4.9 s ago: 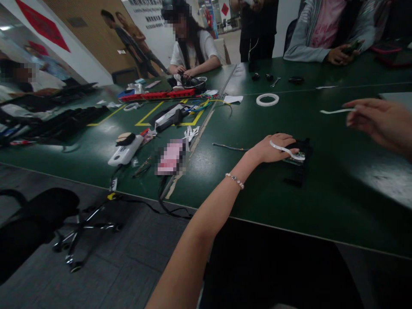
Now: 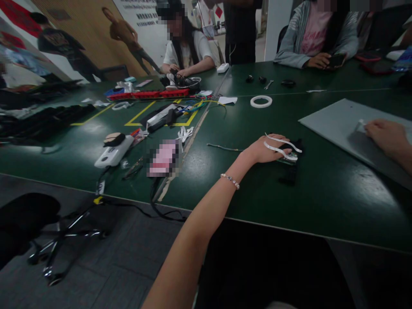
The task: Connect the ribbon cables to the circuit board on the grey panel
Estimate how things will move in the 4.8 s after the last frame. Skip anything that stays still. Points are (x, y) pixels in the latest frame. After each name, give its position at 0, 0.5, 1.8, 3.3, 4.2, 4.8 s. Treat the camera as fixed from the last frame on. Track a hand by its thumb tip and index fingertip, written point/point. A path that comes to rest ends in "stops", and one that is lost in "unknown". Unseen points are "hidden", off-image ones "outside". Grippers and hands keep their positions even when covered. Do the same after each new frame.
grey metal panel: (373, 137) (366, 145) (362, 145) (310, 143) stops
circuit board in black bracket with cables: (290, 159) (293, 166) (292, 164) (288, 204) (287, 209) (297, 167)
white tape strip: (281, 151) (285, 157) (283, 159) (273, 212) (270, 210) (280, 167)
white tape strip: (284, 142) (291, 146) (292, 149) (283, 191) (283, 191) (292, 151)
white tape strip: (362, 124) (324, 123) (353, 128) (308, 131) stops
left hand: (291, 150)/(292, 143) (300, 160)/(299, 147) (295, 179)/(302, 149) (293, 233)/(298, 184) (292, 236)/(303, 189) (298, 188)/(309, 153)
right hand: (370, 128)/(365, 132) (331, 129)/(328, 131) (363, 139)/(359, 132) (320, 138)/(314, 130) stops

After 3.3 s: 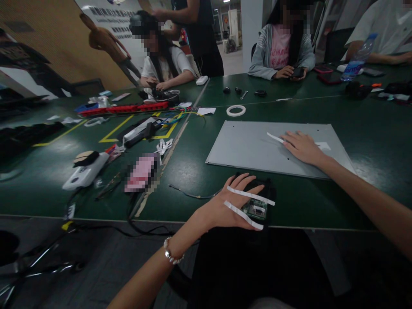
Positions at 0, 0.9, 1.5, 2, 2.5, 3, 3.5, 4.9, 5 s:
grey metal panel: (278, 149) (277, 149) (277, 149) (277, 149) (282, 149) (279, 150) (273, 157) (266, 157) (265, 157)
circuit board in black bracket with cables: (256, 207) (255, 211) (262, 173) (265, 148) (264, 146) (264, 146) (264, 146) (259, 155) (259, 155)
white tape strip: (243, 215) (240, 214) (247, 174) (256, 146) (227, 137) (220, 142) (213, 161) (249, 156) (250, 157)
white tape strip: (251, 196) (251, 196) (256, 159) (261, 136) (230, 125) (221, 131) (215, 148) (255, 143) (254, 143)
white tape strip: (276, 138) (275, 138) (275, 140) (281, 127) (299, 122) (317, 117) (304, 123) (300, 124) (300, 125)
left hand: (260, 233)/(264, 188) (259, 235)/(268, 192) (263, 191)/(270, 160) (265, 160)/(268, 138) (242, 140)/(238, 123) (234, 143)/(230, 133) (228, 161)/(221, 140) (262, 166)/(267, 140) (261, 166)/(266, 140)
right hand: (285, 144)/(281, 137) (285, 144)/(280, 138) (283, 145)/(279, 138) (290, 137)/(283, 135) unknown

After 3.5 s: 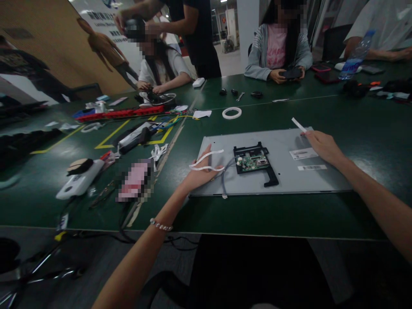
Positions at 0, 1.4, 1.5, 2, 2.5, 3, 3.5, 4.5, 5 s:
grey metal panel: (268, 163) (261, 162) stops
white tape strip: (207, 168) (244, 162) (244, 163) (242, 163) (241, 166) (240, 164) (243, 167) (248, 173) (254, 177)
white tape strip: (209, 154) (249, 149) (249, 149) (247, 149) (247, 150) (245, 148) (247, 152) (252, 157) (259, 164)
white tape strip: (299, 126) (295, 127) (296, 129) (297, 129) (299, 121) (283, 154) (284, 156) (273, 161) (273, 174)
left hand: (222, 169)/(215, 147) (256, 173)/(261, 145) (256, 173)/(260, 145) (255, 172)/(260, 144) (257, 166)/(261, 144) (253, 156)/(258, 146) (257, 158)/(261, 156) (262, 166)/(267, 166) (265, 178)/(268, 182)
right hand: (307, 134)/(301, 135) (303, 135)/(296, 136) (304, 136)/(296, 136) (306, 135)/(298, 136) (305, 131)/(299, 131) (277, 155)/(271, 155) (278, 159)/(273, 158) (280, 160)/(277, 159) (278, 172)/(278, 168)

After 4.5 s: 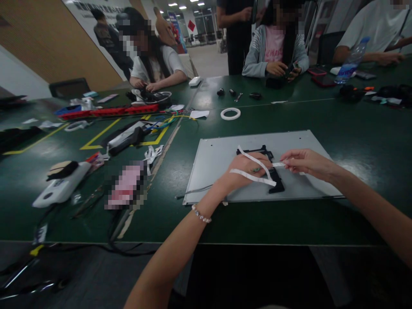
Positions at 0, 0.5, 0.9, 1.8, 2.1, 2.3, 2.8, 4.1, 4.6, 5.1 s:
white tape strip: (252, 178) (258, 181) (271, 190) (268, 192) (268, 193) (268, 193) (265, 193) (264, 191) (240, 155) (248, 147)
white tape strip: (256, 160) (263, 168) (269, 171) (270, 170) (272, 174) (273, 175) (273, 176) (278, 156) (274, 153) (274, 154)
white tape strip: (278, 165) (278, 178) (279, 175) (280, 176) (282, 175) (283, 175) (282, 176) (274, 179) stops
left hand: (268, 170)/(272, 170) (270, 182)/(274, 186) (274, 180)/(270, 183) (271, 180)/(271, 177) (270, 181)/(272, 181) (270, 182)/(272, 182) (269, 182)/(273, 182) (270, 180)/(266, 179) (257, 145)/(255, 136) (261, 146)/(260, 144)
right hand: (285, 164)/(281, 162) (283, 176)/(282, 172) (281, 174)/(280, 170) (288, 171)/(289, 169) (288, 170)/(289, 170) (288, 170)/(289, 170) (288, 171)/(289, 170) (283, 165)/(283, 167) (282, 163)/(278, 163) (279, 156)/(276, 159)

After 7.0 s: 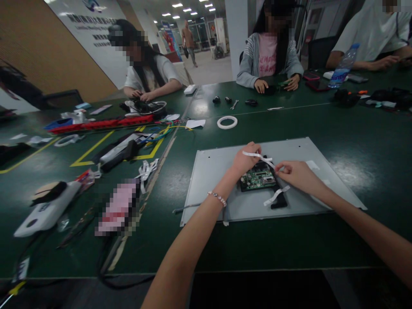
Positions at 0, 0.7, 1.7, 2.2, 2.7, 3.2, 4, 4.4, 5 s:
white tape strip: (257, 155) (256, 152) (273, 162) (264, 169) (267, 180) (261, 180) (301, 163) (262, 167) (255, 167)
left hand: (258, 156)/(260, 155) (258, 156)/(260, 157) (274, 153)/(273, 152) (259, 145)/(260, 155) (263, 183)/(262, 187) (253, 175)/(252, 181) (246, 194)/(242, 175) (237, 195)/(239, 177) (228, 195)/(228, 194)
right hand: (278, 173)/(276, 173) (286, 172)/(290, 182) (284, 166)/(281, 164) (284, 170)/(279, 167) (280, 190)/(272, 186) (280, 189)/(270, 188) (297, 166)/(290, 160) (274, 178)/(265, 174) (272, 179)/(263, 175)

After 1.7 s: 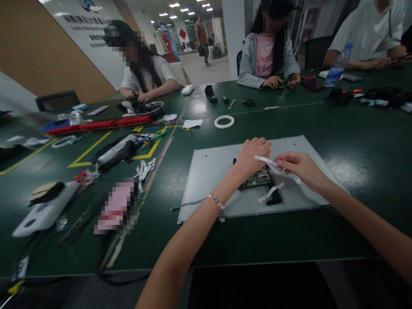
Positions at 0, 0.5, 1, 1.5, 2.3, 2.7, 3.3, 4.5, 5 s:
white tape strip: (267, 160) (259, 168) (261, 179) (255, 179) (293, 162) (255, 166) (249, 166) (227, 178) (230, 180)
left hand: (268, 151)/(267, 151) (252, 143)/(255, 153) (257, 180)/(256, 184) (247, 173)/(247, 178) (241, 191)/(238, 173) (233, 192)/(234, 175) (223, 193)/(224, 192) (222, 174)/(221, 179) (226, 175)/(228, 176)
right hand: (277, 164)/(275, 162) (277, 167)/(273, 164) (273, 187)/(266, 183) (273, 186)/(263, 185) (289, 163)/(282, 158) (267, 176)/(258, 171) (265, 177)/(256, 172) (236, 189)/(231, 188) (232, 200)/(229, 192)

